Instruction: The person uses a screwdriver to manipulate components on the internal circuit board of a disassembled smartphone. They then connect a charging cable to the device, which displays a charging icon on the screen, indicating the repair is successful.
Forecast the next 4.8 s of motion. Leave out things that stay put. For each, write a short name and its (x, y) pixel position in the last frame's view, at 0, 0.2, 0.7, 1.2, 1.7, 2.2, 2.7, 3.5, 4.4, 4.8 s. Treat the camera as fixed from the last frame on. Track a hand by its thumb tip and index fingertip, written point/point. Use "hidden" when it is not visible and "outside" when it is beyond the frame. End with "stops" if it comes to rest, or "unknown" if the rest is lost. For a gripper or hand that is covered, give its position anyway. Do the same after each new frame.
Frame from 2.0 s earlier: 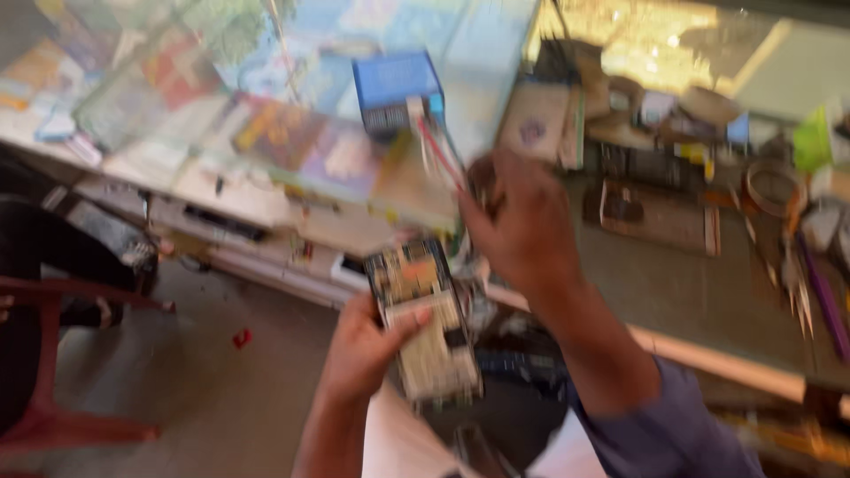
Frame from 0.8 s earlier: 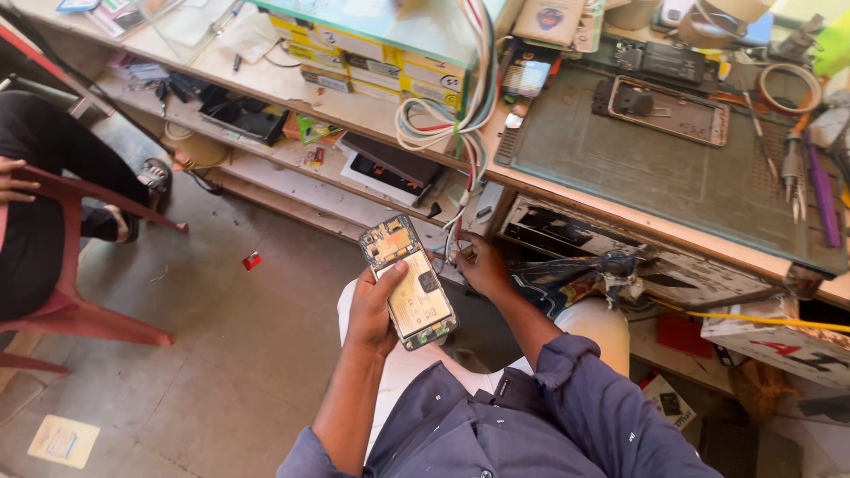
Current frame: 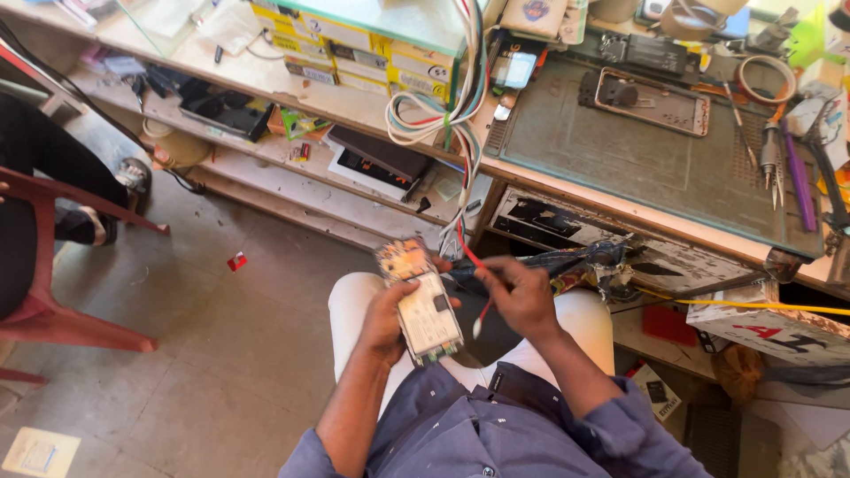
opened black smartphone: (420, 300) (425, 321) (419, 337) (367, 300) (370, 302) (365, 296) (369, 292) (390, 296) (468, 282) (469, 293)
red charging cable: (475, 263) (459, 295) (475, 316) (453, 288) (448, 289) (453, 284) (453, 281) (449, 308) (449, 359) (448, 375)
left hand: (413, 283)/(435, 261) (419, 303)/(446, 283) (412, 318)/(438, 297) (339, 276)/(365, 255) (339, 279)/(367, 261) (342, 273)/(354, 247) (367, 271)/(359, 238) (395, 281)/(381, 244) (453, 325)/(436, 271) (456, 332)/(446, 285)
right hand: (482, 276)/(484, 270) (459, 310)/(458, 293) (552, 286)/(559, 276) (457, 338)/(458, 330) (427, 340)/(430, 336) (431, 342)/(438, 340) (436, 346)/(443, 344) (418, 355)/(438, 279) (510, 322)/(460, 295) (510, 336)/(461, 301)

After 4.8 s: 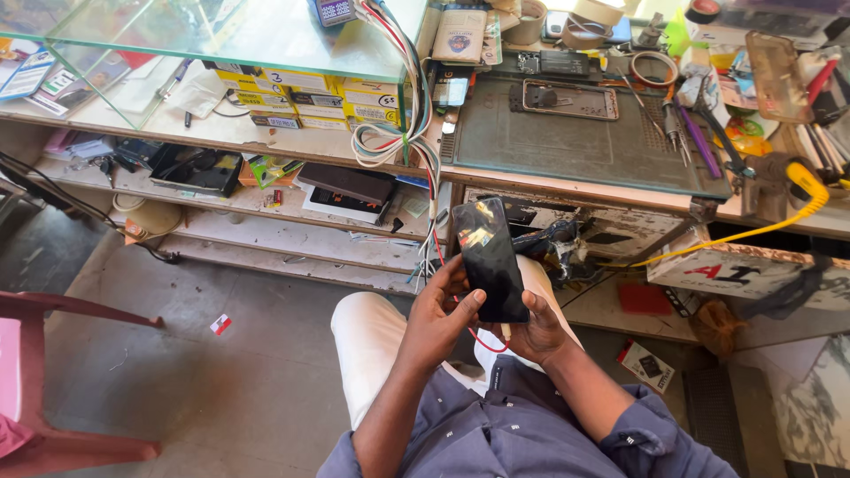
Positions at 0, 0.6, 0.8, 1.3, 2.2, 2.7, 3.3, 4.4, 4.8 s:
opened black smartphone: (490, 260) (501, 271) (503, 270) (518, 250) (545, 206) (557, 220) (536, 205) (533, 207) (527, 211)
red charging cable: (475, 337) (489, 346) (491, 345) (513, 326) (492, 307) (483, 279) (477, 275) (470, 270) (471, 278)
left hand: (481, 295)/(467, 256) (494, 314)/(472, 266) (498, 313)/(475, 266) (522, 297)/(485, 243) (439, 326)/(439, 311) (470, 381)/(464, 369) (471, 376)/(471, 361) (470, 380)/(473, 362) (459, 381)/(457, 368)
right hand: (532, 295)/(481, 272) (548, 305)/(496, 294) (547, 302)/(496, 293) (566, 284)/(502, 261) (589, 246)/(507, 231) (597, 253)/(520, 239) (576, 235)/(503, 224) (569, 243)/(498, 228) (564, 240)/(494, 230)

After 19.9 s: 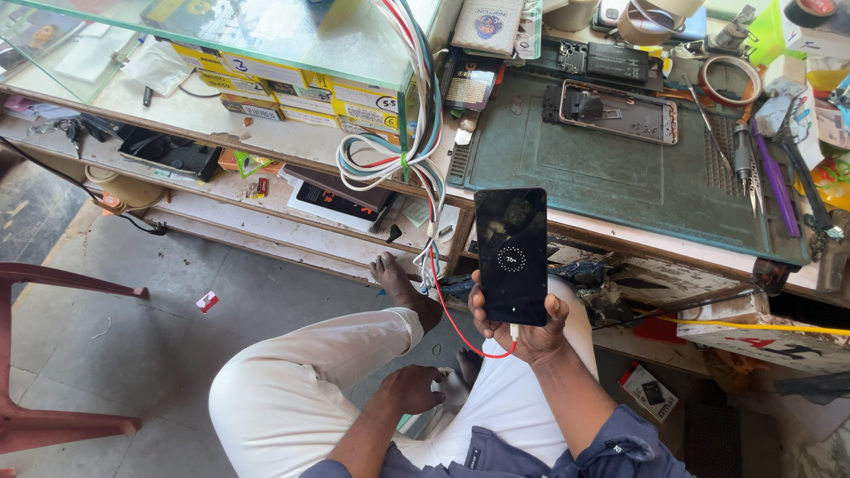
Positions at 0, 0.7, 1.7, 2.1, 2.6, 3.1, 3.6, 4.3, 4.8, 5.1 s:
opened black smartphone: (511, 256) (510, 257) (511, 256) (511, 255) (511, 256) (511, 255) (480, 268) (411, 296) (426, 312) (434, 316)
red charging cable: (458, 333) (458, 334) (459, 333) (459, 333) (459, 333) (459, 332) (454, 321) (459, 317) (454, 362) (446, 376)
right hand: (560, 301)/(479, 274) (559, 300)/(477, 274) (560, 300)/(478, 273) (560, 300)/(478, 273) (559, 300)/(478, 273) (559, 300)/(478, 274) (521, 317)/(463, 279) (440, 355)/(437, 297) (444, 355)/(433, 291) (453, 327)/(437, 294)

